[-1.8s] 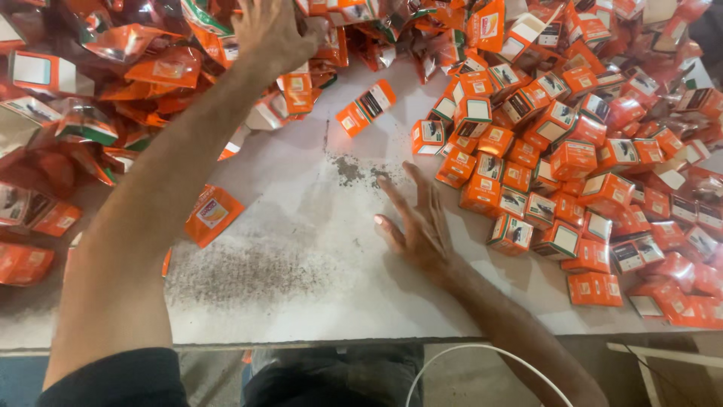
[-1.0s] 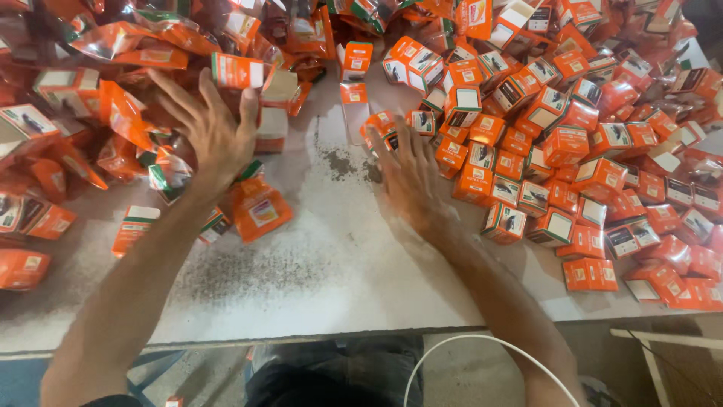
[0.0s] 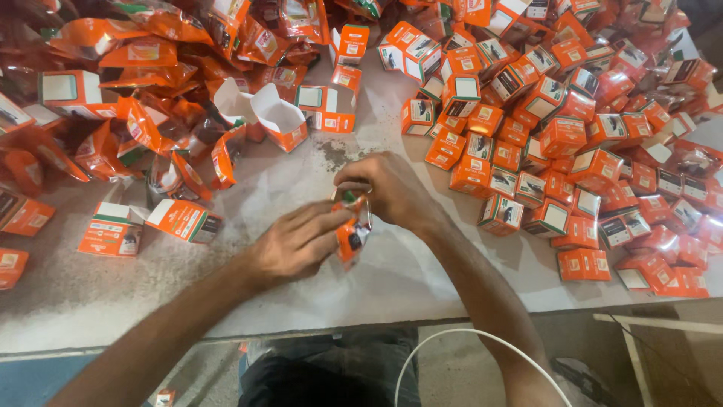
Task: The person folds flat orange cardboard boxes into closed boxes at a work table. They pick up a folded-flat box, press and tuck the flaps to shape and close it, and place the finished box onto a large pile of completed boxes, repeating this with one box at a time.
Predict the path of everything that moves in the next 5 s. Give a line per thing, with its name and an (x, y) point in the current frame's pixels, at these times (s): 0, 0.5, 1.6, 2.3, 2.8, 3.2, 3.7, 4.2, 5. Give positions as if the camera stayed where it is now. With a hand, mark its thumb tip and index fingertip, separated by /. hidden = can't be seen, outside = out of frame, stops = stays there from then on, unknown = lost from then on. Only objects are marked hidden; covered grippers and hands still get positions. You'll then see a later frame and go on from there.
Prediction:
orange cardboard box: (352, 198) (354, 198) (360, 215) (368, 228) (368, 228) (423, 129) stops
orange cardboard box: (280, 119) (280, 119) (280, 119) (280, 119) (280, 119) (300, 135) (366, 207) (370, 209) (357, 205)
orange plastic pouch: (351, 230) (357, 216) (359, 213) hidden hidden hidden hidden hidden hidden
orange plastic pouch: (226, 156) (226, 156) (226, 156) (226, 156) (226, 156) (226, 156) (249, 152) (351, 227) (353, 208)
left hand: (326, 244)/(335, 234) (346, 231)/(347, 200) (353, 221)/(352, 206) (353, 246)/(365, 221) (346, 246)/(347, 237) (304, 143)/(299, 103) (277, 177)/(259, 151) (337, 232)/(337, 226) (355, 199)/(343, 183)
right hand: (347, 199)/(343, 181) (350, 241)/(344, 189) (364, 237)/(359, 206) (366, 241)/(390, 207) (359, 238)/(365, 202) (368, 207)/(403, 153) (357, 227)/(364, 189) (359, 234)/(368, 198) (354, 235)/(373, 192)

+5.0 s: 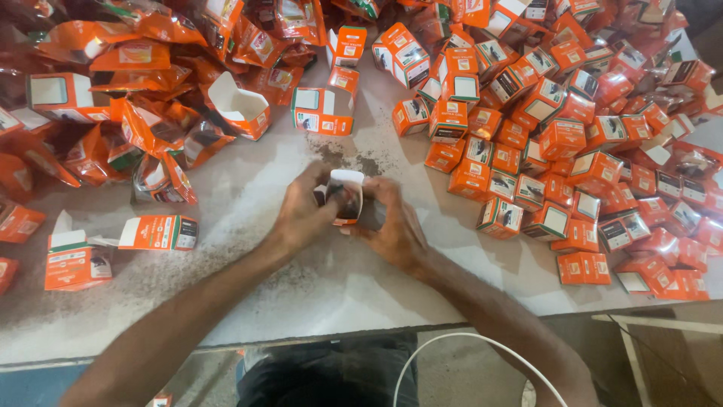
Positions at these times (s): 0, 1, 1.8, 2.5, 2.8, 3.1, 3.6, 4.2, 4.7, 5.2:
orange cardboard box: (346, 198) (351, 207) (438, 121) (378, 160) stops
orange cardboard box: (322, 111) (322, 111) (332, 110) (337, 194) (335, 197) (346, 200) (329, 196) (328, 198) (335, 206) (343, 207)
orange plastic pouch: (204, 141) (204, 141) (204, 141) (192, 126) (291, 175) (338, 213) (326, 202) (328, 203) hidden hidden
left hand: (344, 193)/(333, 176) (343, 230)/(349, 206) (307, 127)/(313, 76) (223, 156)/(211, 117) (290, 191)/(294, 165) (328, 221)/(330, 206) (331, 199)/(317, 174) (315, 192)/(328, 189) (333, 226)/(342, 199) (338, 222)/(337, 210)
right hand: (343, 229)/(362, 184) (350, 228)/(377, 195) (386, 176)/(421, 144) (337, 216)/(352, 172) (343, 219)/(345, 189) (339, 223)/(341, 192) (333, 229)/(338, 191) (335, 227)/(337, 195) (340, 226)/(361, 195) (339, 227)/(363, 196)

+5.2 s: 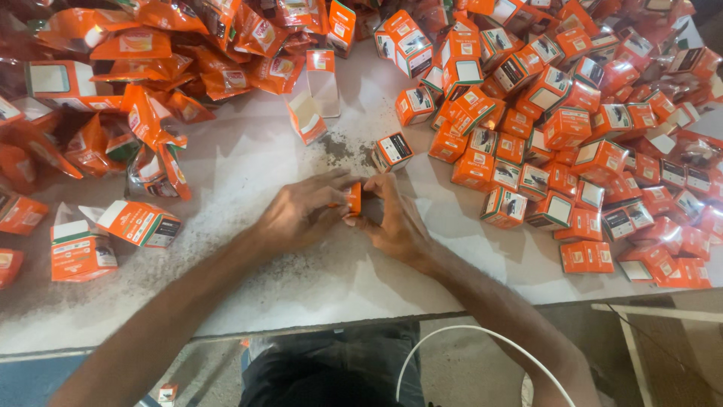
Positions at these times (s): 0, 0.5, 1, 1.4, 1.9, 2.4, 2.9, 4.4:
orange cardboard box: (351, 199) (388, 138) (374, 108) stops
orange cardboard box: (306, 118) (306, 118) (358, 183) (342, 179) (350, 190) (345, 182) (333, 178) (328, 180)
orange plastic pouch: (275, 72) (275, 72) (275, 72) (268, 80) (344, 176) (338, 180) (333, 183) hidden
left hand: (344, 215)/(343, 202) (314, 170)/(303, 128) (334, 162)/(336, 135) (273, 122)/(289, 97) (336, 195)/(341, 179) (333, 185)/(345, 157) (318, 187)/(331, 177) (329, 206)/(331, 177)
right hand: (346, 220)/(369, 188) (379, 156)/(394, 115) (355, 209)/(350, 155) (345, 207)/(348, 170) (344, 211)/(343, 177) (332, 203)/(343, 176) (332, 205)/(337, 168) (330, 200)/(353, 166)

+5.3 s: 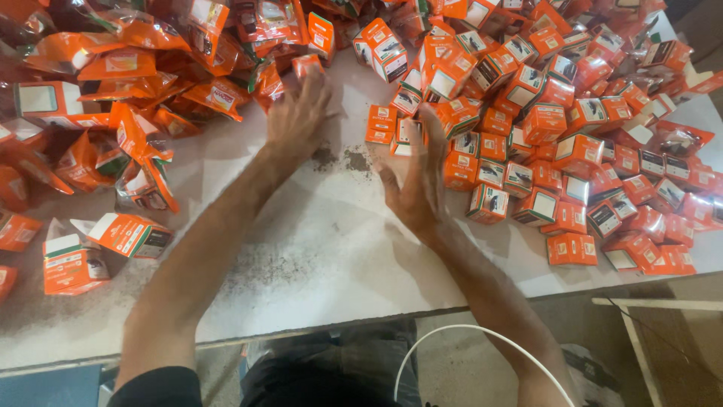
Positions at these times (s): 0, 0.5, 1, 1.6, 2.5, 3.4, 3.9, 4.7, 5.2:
orange cardboard box: (308, 71) (338, 107) (334, 176) (336, 195) (323, 188) (323, 198) (326, 197) (437, 66) (437, 66)
orange cardboard box: (321, 35) (321, 35) (321, 35) (321, 35) (321, 35) (321, 35) (321, 35) (321, 138) (321, 176)
orange plastic pouch: (268, 87) (268, 87) (277, 106) (309, 179) (313, 188) hidden hidden hidden hidden
left hand: (317, 112)/(327, 76) (331, 120)/(326, 93) (282, 123)/(275, 93) (317, 213)/(327, 182) (325, 192)/(330, 184) (320, 216)/(328, 193) (314, 218)/(317, 208) (325, 58)/(334, 24) (287, 132)/(256, 92)
right hand: (378, 159)/(416, 118) (347, 188)/(380, 134) (333, 203)/(343, 163) (336, 220)/(336, 181) (330, 216)/(344, 176) (332, 215)/(346, 184) (329, 216)/(346, 186) (351, 180)/(365, 136) (335, 198)/(347, 149)

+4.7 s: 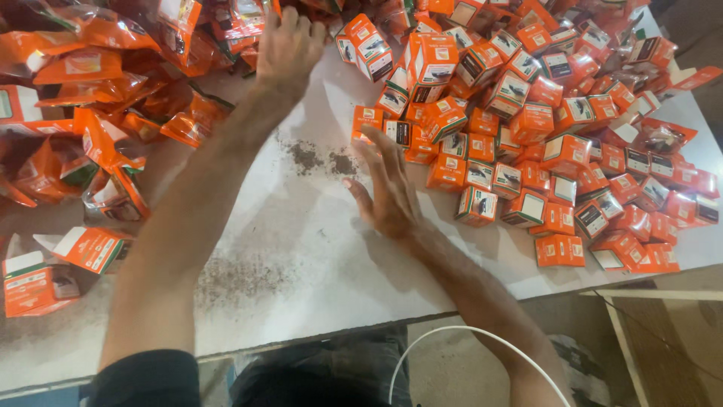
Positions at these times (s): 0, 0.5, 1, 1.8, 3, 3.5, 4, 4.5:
orange cardboard box: (316, 132) (322, 179) (340, 182) (328, 180) (325, 168) stops
orange plastic pouch: (197, 120) (197, 120) (313, 209) (330, 191) hidden (320, 181) (321, 180) hidden
left hand: (315, 52)/(323, 15) (276, 131)/(242, 89) (308, 213)/(301, 201) (330, 196)/(327, 173) (313, 191)/(301, 138) (318, 187)/(315, 163) (314, 177)/(320, 165) (325, 179)/(324, 165)
right hand: (345, 180)/(359, 135) (329, 199)/(340, 148) (342, 213)/(328, 166) (329, 219)/(328, 168) (319, 210)/(317, 172) (327, 203)/(332, 183) (326, 201)/(330, 188) (338, 193)/(334, 161)

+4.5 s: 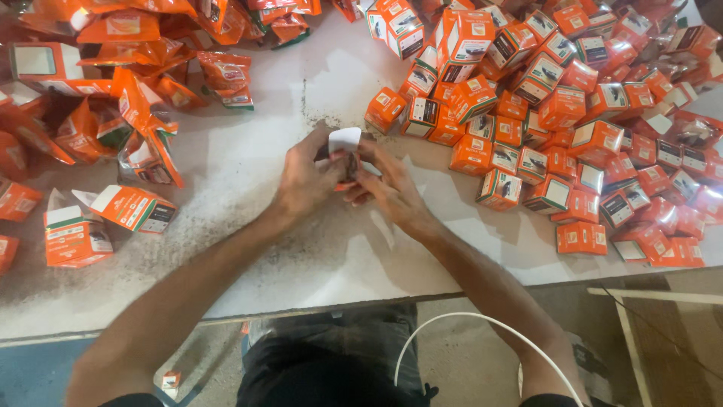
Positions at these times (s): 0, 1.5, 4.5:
orange cardboard box: (345, 158) (419, 140) hidden
left hand: (342, 164)/(343, 150) (430, 176)/(413, 82) unknown
right hand: (355, 179)/(352, 147) (440, 195)/(490, 147) (388, 188)/(391, 161)

